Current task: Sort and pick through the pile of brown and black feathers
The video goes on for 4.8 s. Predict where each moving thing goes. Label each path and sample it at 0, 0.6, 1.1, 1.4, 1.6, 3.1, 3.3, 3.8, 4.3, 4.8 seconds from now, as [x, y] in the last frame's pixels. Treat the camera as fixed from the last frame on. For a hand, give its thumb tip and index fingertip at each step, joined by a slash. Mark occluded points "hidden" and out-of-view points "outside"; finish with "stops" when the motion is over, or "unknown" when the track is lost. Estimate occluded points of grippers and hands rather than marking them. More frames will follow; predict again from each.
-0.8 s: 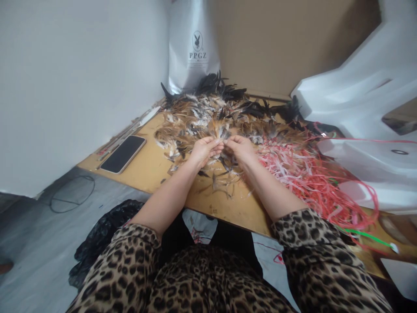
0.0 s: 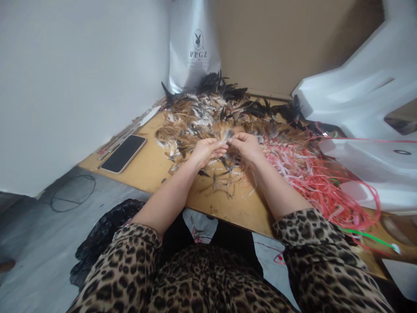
bunch of brown feathers: [222, 133] [222, 133] [225, 131] [226, 130] [226, 130] [223, 130] [223, 130] [224, 130] [223, 130] [210, 120]
left hand: [224, 142]/[224, 145] [225, 140]/[224, 144] [228, 144]/[227, 148] [229, 145]/[227, 148] [229, 145]/[227, 149] [224, 142]/[223, 145] [224, 142]/[222, 145] [226, 144]/[226, 148] [227, 144]/[225, 148] [214, 132]/[214, 135]
right hand: [228, 139]/[231, 142] [226, 140]/[230, 143] [227, 139]/[232, 144] [227, 140]/[231, 144] [225, 139]/[231, 144] [225, 141]/[227, 142] [225, 140]/[229, 142] [226, 140]/[228, 142] [225, 140]/[227, 142] [219, 167]/[218, 168]

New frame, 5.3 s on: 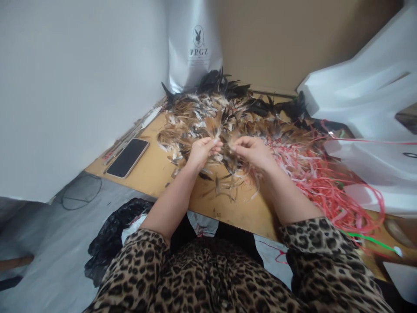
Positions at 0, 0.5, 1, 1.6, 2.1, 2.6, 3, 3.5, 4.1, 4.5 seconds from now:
bunch of brown feathers: [214, 127] [226, 135] [228, 134] [207, 129] [207, 129] [218, 137] [219, 138] [220, 137] [212, 135] [211, 134]
brown feather: hidden hidden hidden [215, 160] [219, 151] [222, 144] hidden hidden hidden hidden
grey-brown feather: hidden hidden hidden hidden hidden hidden hidden hidden [216, 169] [225, 151]
left hand: [219, 139]/[219, 141] [228, 147]/[228, 150] [229, 149]/[228, 153] [209, 142]/[209, 144] [208, 142]/[208, 144] [220, 151]/[221, 153] [222, 152]/[220, 155] [220, 150]/[219, 154] [214, 146]/[213, 149] [212, 145]/[211, 147]
right hand: [231, 148]/[232, 150] [231, 142]/[233, 146] [229, 144]/[231, 147] [219, 162]/[218, 163] [220, 155]/[222, 156] [222, 148]/[225, 149] [222, 149]/[224, 150] [222, 152]/[223, 153] [218, 175]/[218, 177] [229, 151]/[230, 154]

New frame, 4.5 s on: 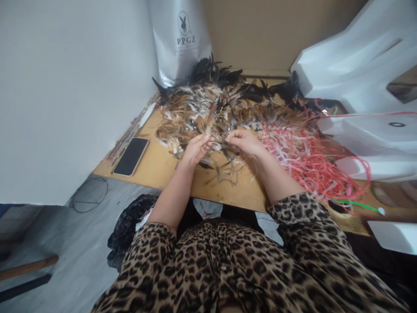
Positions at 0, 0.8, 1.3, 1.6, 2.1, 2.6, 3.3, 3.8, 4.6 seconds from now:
bunch of brown feathers: [208, 125] [206, 124] [211, 133] [210, 131] [212, 132] [213, 132] [214, 130] [215, 130] [210, 127]
left hand: [210, 136]/[209, 137] [209, 136]/[209, 137] [217, 144]/[218, 145] [215, 143]/[216, 143] [216, 142]/[217, 143] [217, 143]/[219, 143] [218, 142]/[218, 145] [220, 143]/[219, 146] [214, 138]/[214, 142]
right hand: [226, 140]/[227, 142] [222, 142]/[224, 144] [225, 134]/[228, 137] [226, 131]/[228, 135] [218, 142]/[220, 142] [220, 139]/[222, 140] [219, 139]/[222, 142] [219, 139]/[222, 141] [232, 158]/[234, 159]

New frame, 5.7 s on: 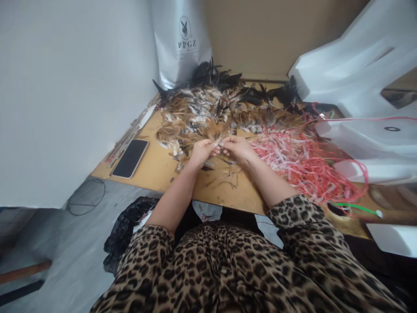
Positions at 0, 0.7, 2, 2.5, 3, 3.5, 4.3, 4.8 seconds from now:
bunch of brown feathers: [214, 132] [212, 131] [209, 127] [208, 127] [213, 132] [212, 132] [199, 124] [198, 123]
dark brown feather: hidden hidden [228, 158] [226, 155] [224, 136] [218, 137] hidden hidden
brown feather: hidden hidden hidden hidden hidden hidden [216, 150] [231, 157]
left hand: [219, 143]/[218, 147] [216, 141]/[215, 143] [212, 138]/[212, 141] [213, 138]/[213, 141] [218, 144]/[219, 145] [218, 144]/[218, 145] [206, 134]/[206, 137] [204, 134]/[204, 137]
right hand: [219, 144]/[222, 144] [216, 141]/[218, 143] [233, 162]/[232, 163] [231, 159]/[231, 160] [226, 139]/[227, 140] [220, 140]/[220, 141] [219, 152]/[219, 152] [240, 164]/[237, 166]

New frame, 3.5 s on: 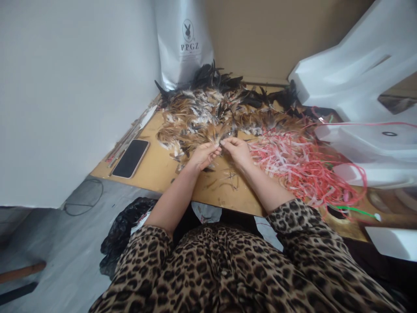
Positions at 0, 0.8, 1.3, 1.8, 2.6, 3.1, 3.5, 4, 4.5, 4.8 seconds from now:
bunch of brown feathers: [214, 134] [201, 125] [200, 125] [202, 126] [210, 133] [212, 132] [215, 133] [205, 125] [191, 121] [191, 121]
brown feather: hidden [217, 152] [232, 158] [223, 148] [216, 138] hidden hidden hidden hidden hidden
left hand: [220, 145]/[219, 147] [208, 136]/[208, 139] [205, 136]/[206, 138] [206, 137]/[206, 139] [216, 143]/[217, 144] [217, 144]/[217, 146] [220, 145]/[221, 147] [209, 138]/[209, 138] [195, 132]/[195, 131] [195, 132]/[196, 131]
right hand: [222, 142]/[222, 143] [220, 153]/[221, 154] [241, 166]/[238, 168] [227, 149]/[228, 150] [218, 141]/[218, 141] [218, 141]/[218, 141] [219, 141]/[223, 145] [233, 180]/[229, 179] [211, 161]/[210, 162] [207, 166]/[207, 166]

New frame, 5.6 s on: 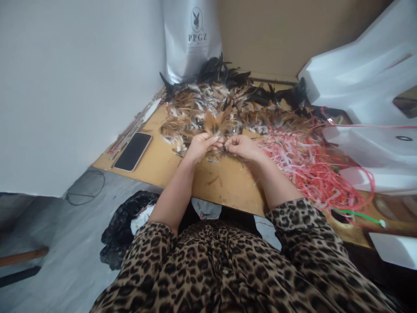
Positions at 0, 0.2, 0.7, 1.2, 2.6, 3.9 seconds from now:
dark-tipped feather: [222, 147] [224, 136] [221, 138] hidden hidden hidden
right hand: [226, 150]/[226, 149] [227, 138]/[230, 138] [223, 137]/[225, 140] [223, 138]/[224, 142] [223, 136]/[225, 139] [225, 137]/[227, 138]

